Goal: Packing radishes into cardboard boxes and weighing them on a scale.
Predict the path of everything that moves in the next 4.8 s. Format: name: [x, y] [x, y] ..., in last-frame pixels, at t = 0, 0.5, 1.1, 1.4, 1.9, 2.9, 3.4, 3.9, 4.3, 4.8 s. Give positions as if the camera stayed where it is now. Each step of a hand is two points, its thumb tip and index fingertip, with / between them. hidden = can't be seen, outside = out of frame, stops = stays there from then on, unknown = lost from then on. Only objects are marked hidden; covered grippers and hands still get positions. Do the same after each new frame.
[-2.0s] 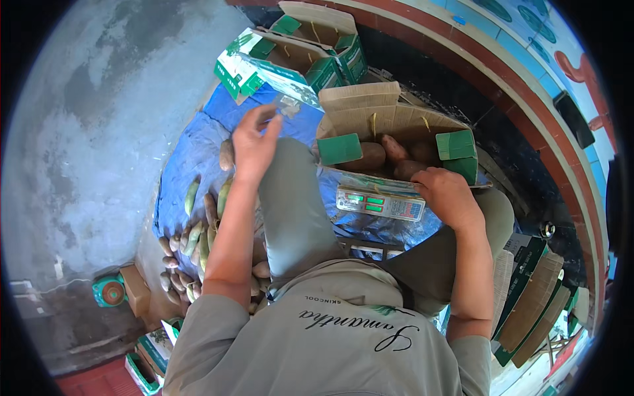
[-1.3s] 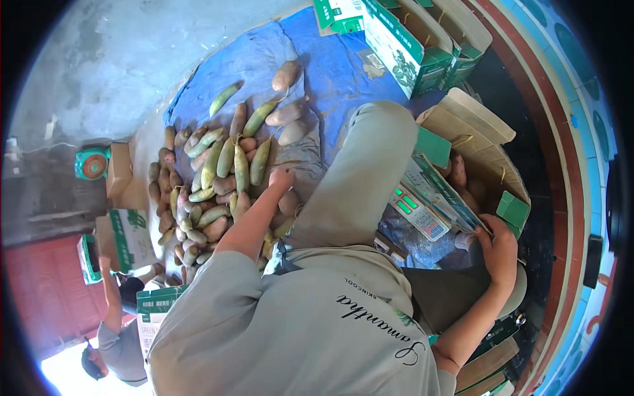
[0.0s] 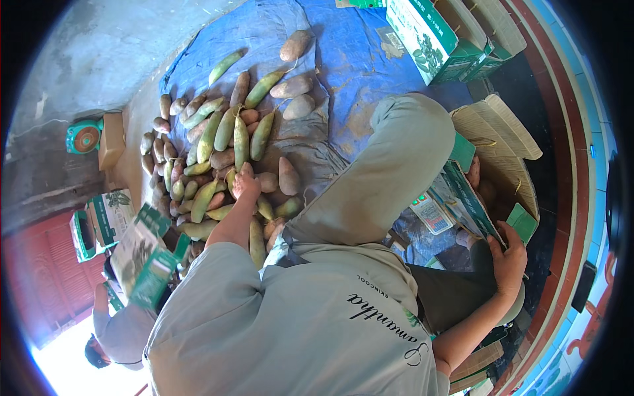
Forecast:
long green radish: [220, 212] [220, 212] [220, 212] [223, 214] [225, 214] [323, 63] [530, 165] [521, 203] [528, 161] [319, 18]
left hand: [260, 177]/[246, 167] [262, 216]/[259, 201] [258, 214]/[258, 207] [260, 214]/[260, 207] [259, 218]/[260, 210] [278, 62]/[261, 51] [489, 83]/[471, 48] [500, 151]/[492, 118] [493, 87]/[474, 58] [259, 13]/[255, 20]
right hand: [495, 240]/[505, 224] [496, 240]/[507, 222] [498, 237]/[509, 220] [498, 236]/[509, 220] [499, 235]/[510, 219] [479, 246]/[487, 237] [494, 244]/[501, 235] [495, 245]/[503, 237] [492, 242]/[505, 228] [522, 288]/[531, 287]

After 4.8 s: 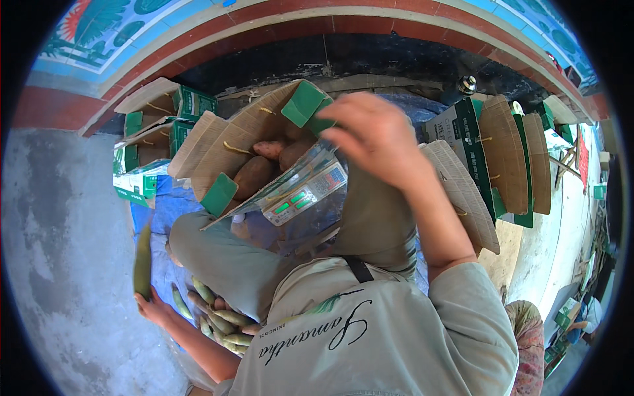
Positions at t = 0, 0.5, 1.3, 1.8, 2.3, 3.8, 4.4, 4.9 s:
long green radish: [143, 263] hidden hidden hidden [239, 294] stops
open green and white cardboard box: [458, 198] [458, 198] [444, 210] [437, 181] [452, 192] [115, 247] [154, 237] [172, 227]
open green and white cardboard box: [480, 153] [480, 153] [484, 154] [481, 147] [501, 155] [55, 136] [132, 175] [150, 186]
left hand: [135, 293]/[142, 292] [223, 301]/[226, 302] [257, 304]/[253, 306] [209, 269]/[207, 267] [170, 247]/[163, 241] [155, 246]/[137, 261] [152, 254]/[161, 240] [181, 231]/[174, 239]
right hand: [339, 133]/[337, 117] [477, 178]/[487, 157] [484, 178]/[490, 168] [466, 162]/[476, 160] [480, 162]/[486, 158] [71, 205]/[74, 190] [128, 218]/[129, 215] [176, 176]/[169, 172]

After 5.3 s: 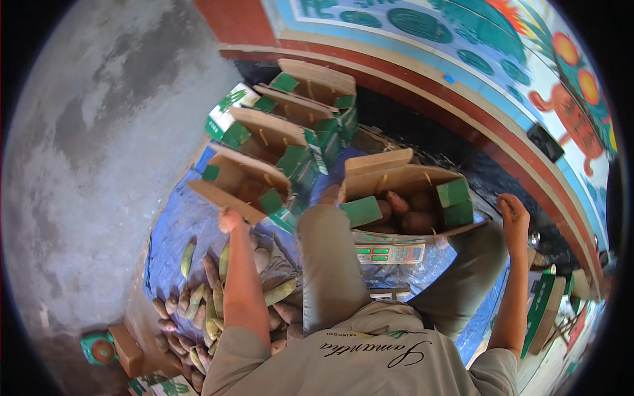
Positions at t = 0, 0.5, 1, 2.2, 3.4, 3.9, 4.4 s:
open green and white cardboard box: [243, 188] [244, 188] [249, 208] stops
green radish printed cardboard box: [540, 312] [526, 303] [524, 303] [515, 283] [280, 89] [258, 119] [272, 114]
left hand: [229, 209]/[226, 204] [233, 205]/[216, 206] [230, 212]/[212, 208] [302, 182]/[294, 160] [248, 187]/[249, 175] [232, 169]/[231, 171] [236, 171]/[224, 168]
right hand: [502, 201]/[500, 197] [542, 292]/[549, 289] [529, 320]/[539, 320] [533, 305]/[536, 304] [392, 50]/[385, 49] [314, 107]/[308, 86] [383, 162]/[376, 146]

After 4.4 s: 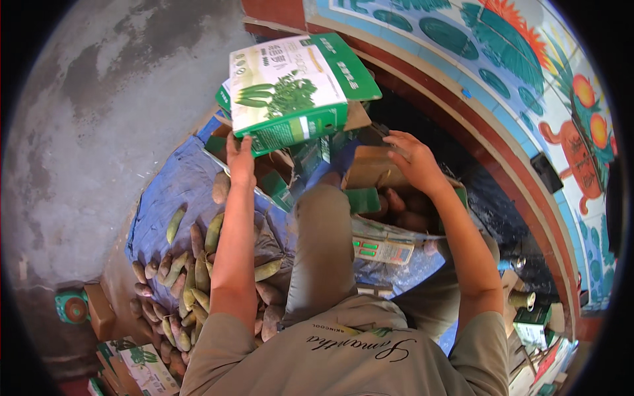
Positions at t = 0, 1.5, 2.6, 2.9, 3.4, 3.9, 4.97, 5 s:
left hand: [249, 136]/[236, 133] [261, 295]/[256, 291] [263, 285]/[259, 282] [268, 279]/[264, 276] [268, 289]/[263, 286] [273, 257]/[264, 246] [272, 244]/[260, 229] [269, 246]/[256, 232]
right hand: [396, 156]/[392, 140] [497, 234]/[496, 231] [381, 354]/[384, 354] [374, 354]/[375, 354] [391, 346]/[393, 345] [451, 293]/[449, 291] [501, 206]/[494, 203] [500, 197]/[494, 194]

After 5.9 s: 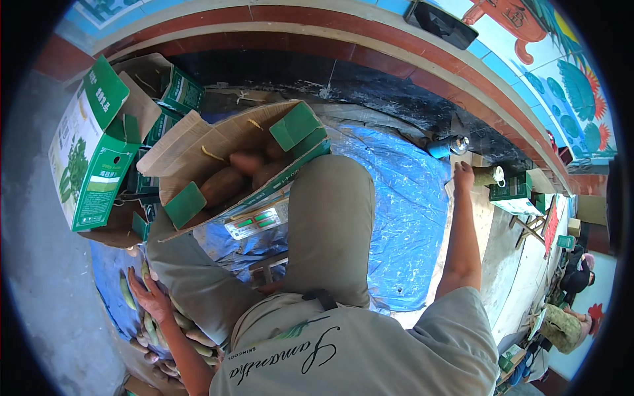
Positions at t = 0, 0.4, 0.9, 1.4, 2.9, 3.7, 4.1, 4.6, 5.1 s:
worn blue steel thermos: [444, 148] [444, 148] [436, 155] [278, 393] outside outside outside outside outside
steel thermos lid: [460, 146] [460, 146] [455, 149] outside outside hidden hidden outside hidden
left hand: [145, 280]/[129, 274] [159, 296]/[144, 293] [162, 296]/[148, 293] [179, 278]/[143, 266] [254, 324]/[194, 310] [265, 339]/[224, 303] [260, 333]/[212, 292] [259, 340]/[210, 295] [263, 371]/[233, 320]
right hand: [450, 160]/[455, 158] [471, 142]/[467, 146] [464, 134]/[459, 136] [550, 141]/[525, 139] [198, 388]/[145, 368] outside/[180, 376] [239, 388]/[171, 376] [244, 391]/[169, 386] outside

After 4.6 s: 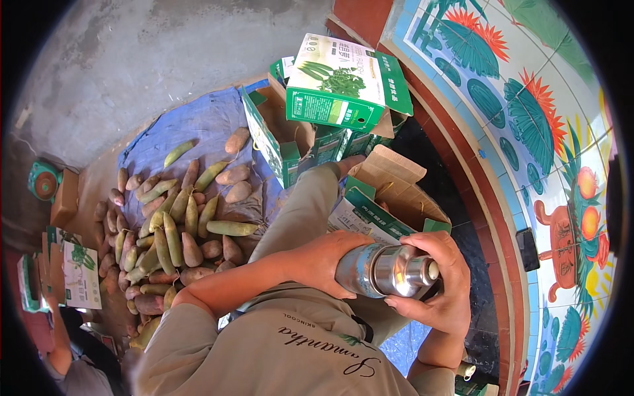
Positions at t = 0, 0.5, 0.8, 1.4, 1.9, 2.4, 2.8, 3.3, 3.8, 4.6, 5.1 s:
worn blue steel thermos: [373, 271] [376, 286] [371, 277] [375, 275] [392, 312] [400, 300] [413, 310] [431, 309] [438, 310] [445, 304] [441, 313]
steel thermos lid: [410, 272] [419, 287] [413, 278] [482, 285] [492, 322] [500, 324] [510, 321] [520, 332] [520, 340] hidden hidden
left hand: [353, 295]/[378, 242] [344, 314]/[384, 265] [351, 303]/[383, 253] [361, 291]/[388, 235] [386, 288]/[424, 240] [416, 258]/[451, 252] [428, 232]/[478, 240] [434, 219]/[506, 238] [440, 211]/[525, 235] [439, 212]/[518, 231] [437, 212]/[524, 238]
right hand: [391, 298]/[415, 239] [403, 321]/[435, 257] [388, 304]/[425, 245] [484, 325]/[519, 252] [473, 377]/[542, 288] [477, 352]/[551, 300] [501, 331]/[548, 298] [500, 348]/[548, 315] [500, 352]/[539, 310] [498, 358]/[530, 314] [500, 366]/[527, 322]

